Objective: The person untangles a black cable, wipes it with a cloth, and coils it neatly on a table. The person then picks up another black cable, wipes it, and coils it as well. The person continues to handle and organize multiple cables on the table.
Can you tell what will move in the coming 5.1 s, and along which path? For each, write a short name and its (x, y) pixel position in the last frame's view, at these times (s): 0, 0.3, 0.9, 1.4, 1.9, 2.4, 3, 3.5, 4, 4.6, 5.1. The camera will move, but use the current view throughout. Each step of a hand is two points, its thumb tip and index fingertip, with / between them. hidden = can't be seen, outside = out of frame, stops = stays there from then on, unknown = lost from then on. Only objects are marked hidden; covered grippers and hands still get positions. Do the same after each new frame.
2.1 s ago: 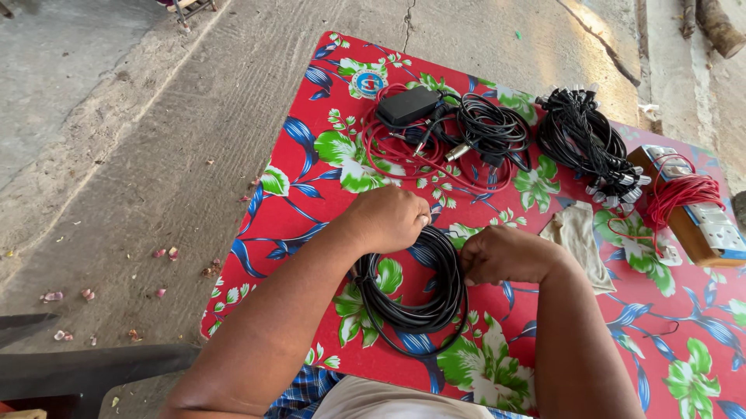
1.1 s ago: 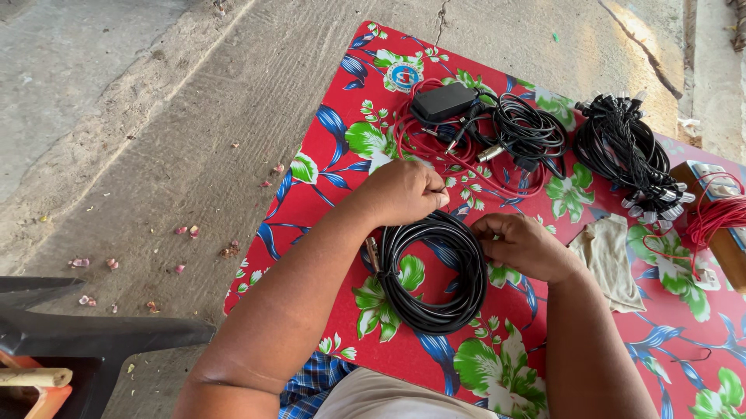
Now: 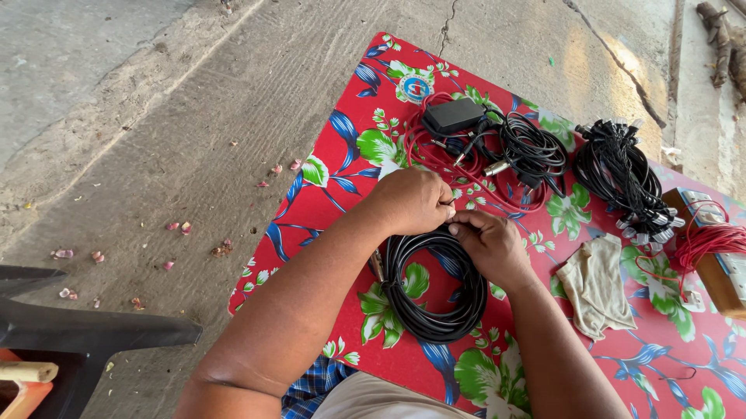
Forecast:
thick black coiled audio cable: (434, 283) (433, 281) (432, 282) (441, 301) (441, 302) (443, 306) (442, 306) (440, 302) (440, 303) (444, 316) (443, 312)
left hand: (451, 213)/(441, 212) (436, 203)/(428, 198) (430, 241)/(405, 208) (429, 253)/(443, 241) (434, 257)/(450, 228) (444, 286)/(444, 269) (444, 259)/(442, 248) (428, 248)/(430, 245) (426, 253)/(432, 249) (443, 259)/(442, 255) (460, 253)/(456, 243)
right hand: (453, 228)/(452, 219) (451, 228)/(453, 221) (453, 228)/(453, 221) (464, 233)/(462, 231) (464, 241)/(464, 239) (465, 246)/(461, 240) (461, 248)/(463, 244) (463, 241)/(462, 238) (460, 238)/(462, 235) (463, 240)/(462, 234) (463, 243)/(457, 241)

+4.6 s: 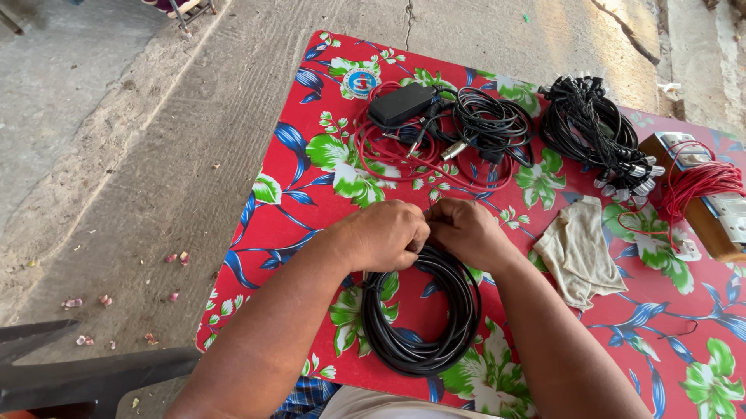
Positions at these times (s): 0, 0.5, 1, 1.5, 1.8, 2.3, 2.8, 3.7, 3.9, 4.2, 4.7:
thick black coiled audio cable: (421, 311) (417, 308) (414, 302) (417, 305) (413, 292) (362, 236) stops
left hand: (410, 254)/(408, 250) (422, 246)/(416, 237) (418, 230)/(417, 221) (413, 240)/(408, 229) (415, 225)/(414, 220) (412, 225)/(415, 221) (424, 223)/(420, 223) (411, 228)/(408, 229) (413, 232)/(411, 228) (417, 235)/(412, 230) (420, 230)/(419, 227)
right hand: (431, 230)/(431, 224) (431, 234)/(427, 231) (421, 246)/(422, 232) (422, 240)/(427, 231) (431, 232)/(440, 224) (424, 242)/(429, 235) (432, 237)/(433, 231) (436, 236)/(437, 234) (432, 231)/(432, 230) stops

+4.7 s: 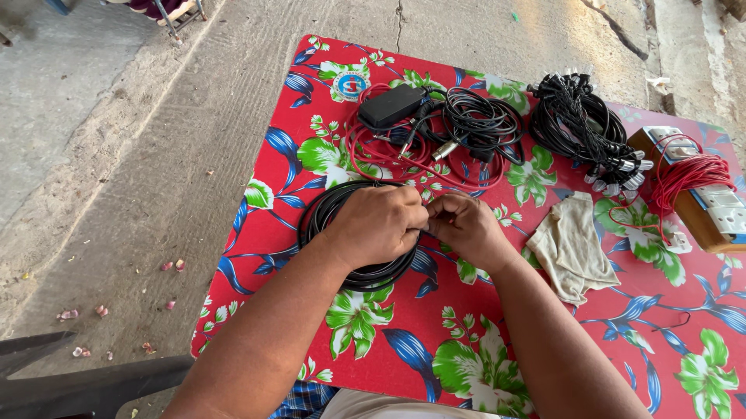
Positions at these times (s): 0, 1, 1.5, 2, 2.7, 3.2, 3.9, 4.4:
left hand: (415, 231)/(415, 227) (417, 228)/(409, 223) (425, 227)/(418, 222) (422, 234)/(415, 226) (425, 233)/(420, 227) (423, 233)/(414, 228) (410, 227)/(400, 226) (434, 242)/(428, 236)
right hand: (426, 226)/(430, 218) (425, 230)/(426, 224) (430, 235)/(434, 237) (431, 242)/(438, 243) (434, 241)/(431, 234) (443, 246)/(452, 243) (447, 248)/(446, 245) (442, 246)/(443, 242)

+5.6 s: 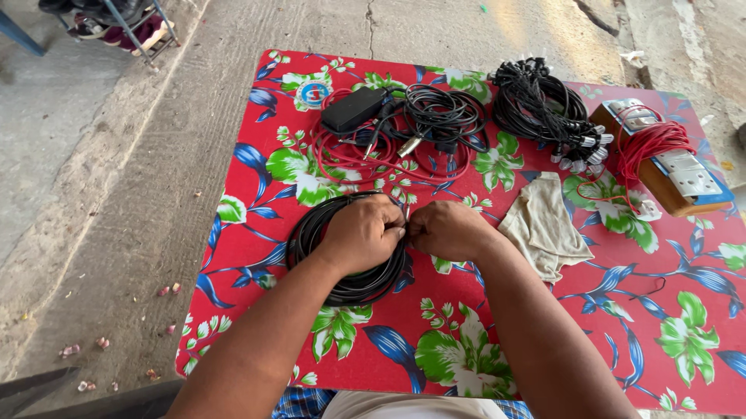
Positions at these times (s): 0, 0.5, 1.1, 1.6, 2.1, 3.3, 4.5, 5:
thick black coiled audio cable: (347, 248) (348, 248) (343, 250) (342, 253) (342, 252) (335, 239) stops
left hand: (401, 231)/(396, 231) (404, 242)/(404, 235) (401, 240)/(392, 234) (404, 232)/(392, 236) (396, 243)/(394, 238) (380, 213)/(377, 207) (390, 227)/(377, 227) (373, 220)/(368, 220)
right hand: (413, 241)/(416, 238) (413, 243)/(414, 234) (404, 236)/(403, 227) (414, 243)/(409, 235) (408, 246)/(411, 241) (398, 223)/(396, 221) (393, 227)/(393, 226) (407, 216)/(401, 214)

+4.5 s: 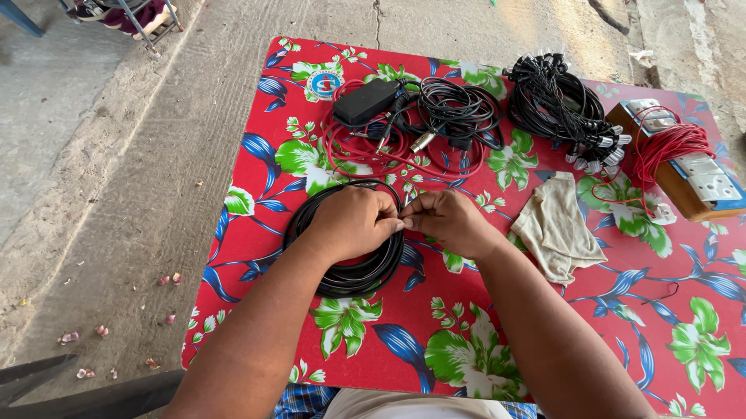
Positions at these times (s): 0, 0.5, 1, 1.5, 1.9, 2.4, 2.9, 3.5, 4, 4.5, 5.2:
thick black coiled audio cable: (344, 239) (345, 236) (345, 238) (377, 250) (375, 219) (405, 187) (411, 194) (400, 186) (419, 185) (414, 188) (410, 200)
left hand: (403, 223)/(390, 223) (385, 215)/(379, 215) (412, 265)/(361, 238) (382, 271)/(387, 260) (357, 163)/(371, 178) (383, 180)/(376, 161) (393, 193)/(384, 173) (384, 178)/(374, 179) (381, 185)/(388, 176) (375, 175)/(381, 143) (380, 182)/(388, 155)
right hand: (405, 223)/(404, 223) (419, 212)/(413, 211) (435, 189)/(430, 192) (490, 155)/(458, 172) (437, 202)/(415, 178) (452, 202)/(457, 145) (442, 198)/(457, 156) (445, 192)/(440, 160) (460, 167)/(458, 182) (487, 160)/(466, 140) (469, 164)/(448, 151)

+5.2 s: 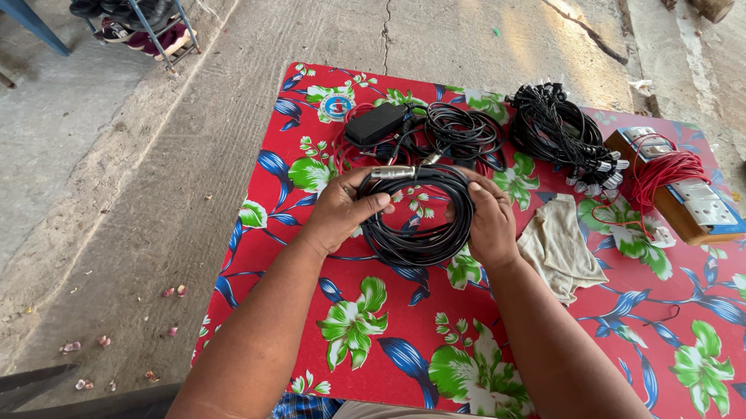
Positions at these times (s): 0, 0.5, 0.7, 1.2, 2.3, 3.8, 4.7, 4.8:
thick black coiled audio cable: (416, 215) (418, 232) (420, 236) (411, 232) (420, 228) (556, 137) stops
thin tangled black cable with silver plugs: (463, 130) (463, 130) (463, 130) (463, 130) (463, 130) (453, 135) (432, 225) (429, 225)
left hand: (388, 197)/(396, 172) (362, 180)/(414, 185) (375, 200)/(415, 183) (371, 191)/(405, 173) (343, 161)/(387, 177) (406, 243)/(407, 231) (415, 242)/(412, 199) (410, 227)/(406, 209)
right hand: (474, 182)/(453, 169) (492, 180)/(457, 179) (480, 178)/(449, 183) (475, 178)/(447, 194) (449, 199)/(450, 198) (447, 173)/(467, 134) (489, 211)/(469, 191) (503, 205)/(477, 187)

